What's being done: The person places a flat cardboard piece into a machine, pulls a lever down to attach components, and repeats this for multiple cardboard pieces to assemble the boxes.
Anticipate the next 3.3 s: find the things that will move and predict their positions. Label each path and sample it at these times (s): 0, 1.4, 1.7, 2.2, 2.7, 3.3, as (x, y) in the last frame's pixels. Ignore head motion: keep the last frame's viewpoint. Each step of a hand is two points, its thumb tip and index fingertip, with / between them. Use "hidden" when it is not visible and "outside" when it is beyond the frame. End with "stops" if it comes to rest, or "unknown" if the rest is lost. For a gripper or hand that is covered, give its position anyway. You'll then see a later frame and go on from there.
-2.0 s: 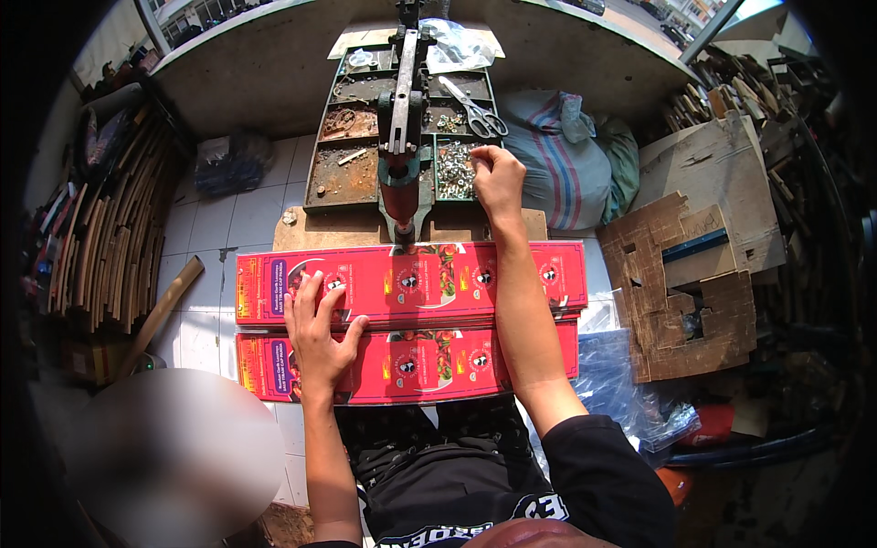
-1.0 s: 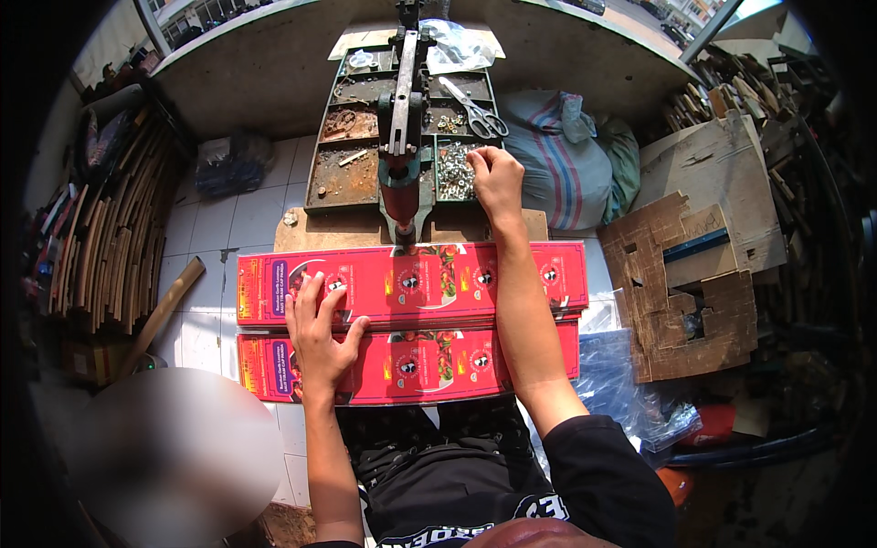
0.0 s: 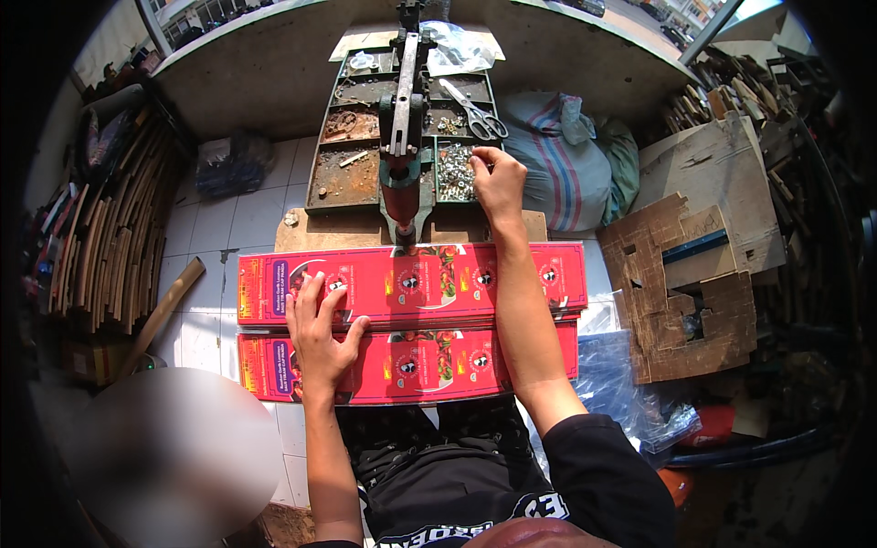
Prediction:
small metal eyelet: (471, 153) (456, 159) (448, 172) (447, 185) (439, 188) (416, 221)
right hand: (473, 156)/(475, 151) (464, 165)/(458, 157) (461, 177)/(451, 169) (458, 191)/(447, 182) (442, 194)/(438, 187) (423, 223)/(416, 212)

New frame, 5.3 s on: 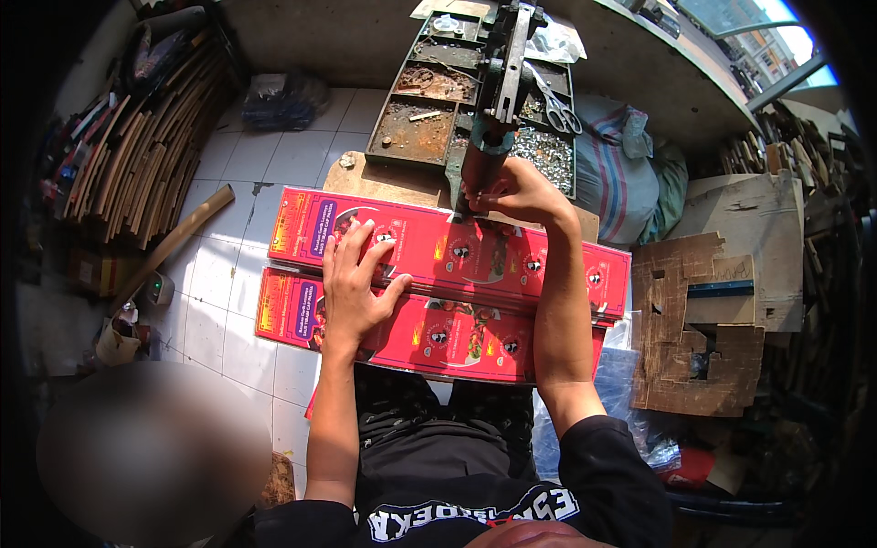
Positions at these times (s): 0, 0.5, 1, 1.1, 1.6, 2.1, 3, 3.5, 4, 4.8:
right hand: (477, 206)/(473, 190) (474, 205)/(473, 190) (473, 205)/(470, 187) (473, 205)/(470, 187) (545, 160)/(540, 143) (602, 300)/(625, 276) (600, 344)/(610, 335) (601, 346)/(609, 337) (588, 346)/(600, 337) (586, 349)/(597, 341)

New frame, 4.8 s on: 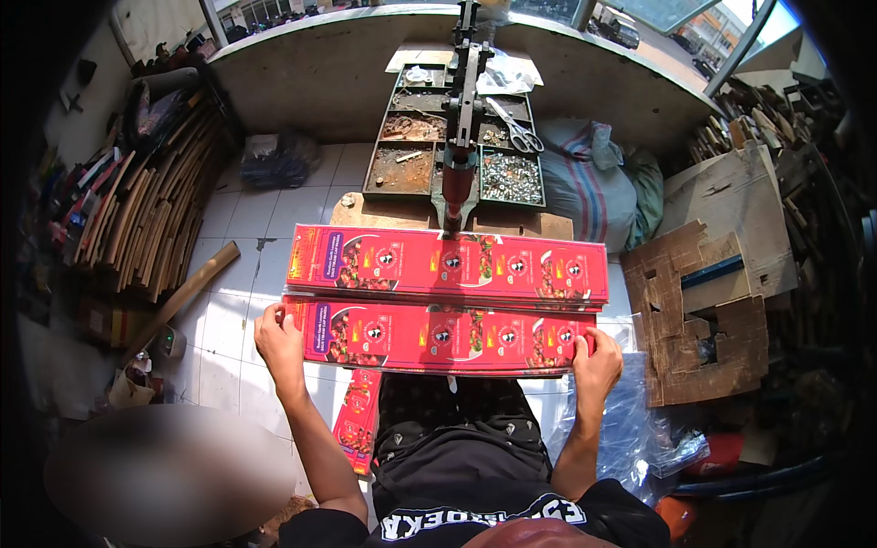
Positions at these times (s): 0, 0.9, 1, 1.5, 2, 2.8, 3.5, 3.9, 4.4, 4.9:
long red printed cardboard strip with grey back: (440, 337) (435, 339) (435, 339) (433, 357) (440, 361) (436, 374) (447, 390) (489, 364) (501, 326) (495, 311)
left hand: (287, 317)/(281, 308) (281, 303)/(266, 300) (280, 306)/(270, 302) (267, 327)/(274, 321) (263, 332)/(266, 322) (229, 364)/(223, 322) (311, 331)/(288, 302) (407, 295)/(389, 265) (432, 259)/(414, 235) (431, 255)/(415, 230)
right hand: (582, 339)/(590, 330) (590, 332)/(602, 322) (591, 332)/(602, 322) (598, 332)/(608, 324) (614, 332)/(615, 328) (691, 378)/(663, 382) (561, 412)/(556, 374) (544, 398)/(548, 359) (549, 367)/(553, 336) (552, 357)/(555, 325)

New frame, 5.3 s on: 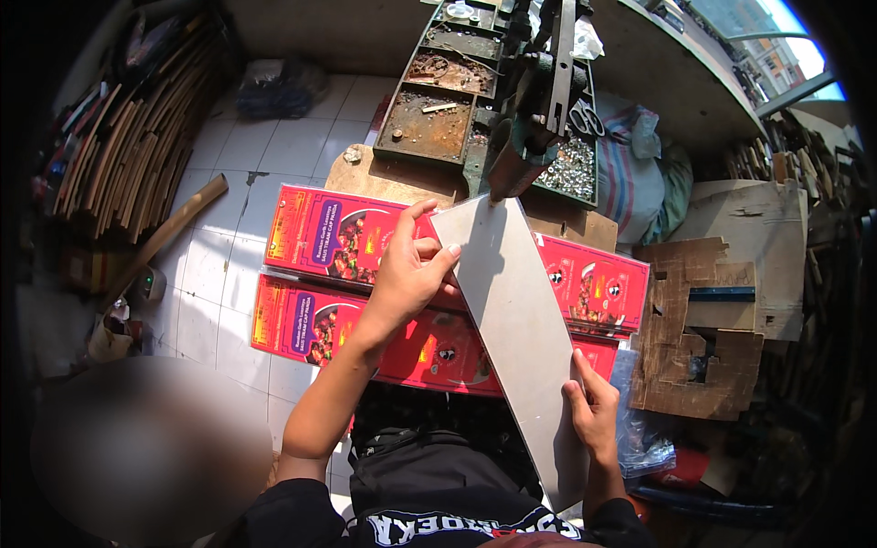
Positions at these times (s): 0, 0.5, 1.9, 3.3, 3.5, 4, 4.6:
long red printed cardboard strip with grey back: (521, 332) (528, 335) (498, 362) (498, 367) (499, 368) (522, 362) (543, 333)
small metal eyelet: hidden hidden (552, 169) (493, 193) (494, 193) hidden hidden
left hand: (456, 248)/(435, 207) (460, 243)/(446, 206) (427, 288)/(414, 248) (432, 288)/(420, 247) (431, 288)/(419, 247) (458, 276)/(444, 232) (488, 235)/(470, 191)
right hand: (567, 384)/(577, 352) (568, 379)/(578, 346) (558, 180)/(554, 171) (499, 200)/(506, 195) (503, 202)/(508, 182) (555, 369)/(569, 321) (568, 337)/(581, 297)

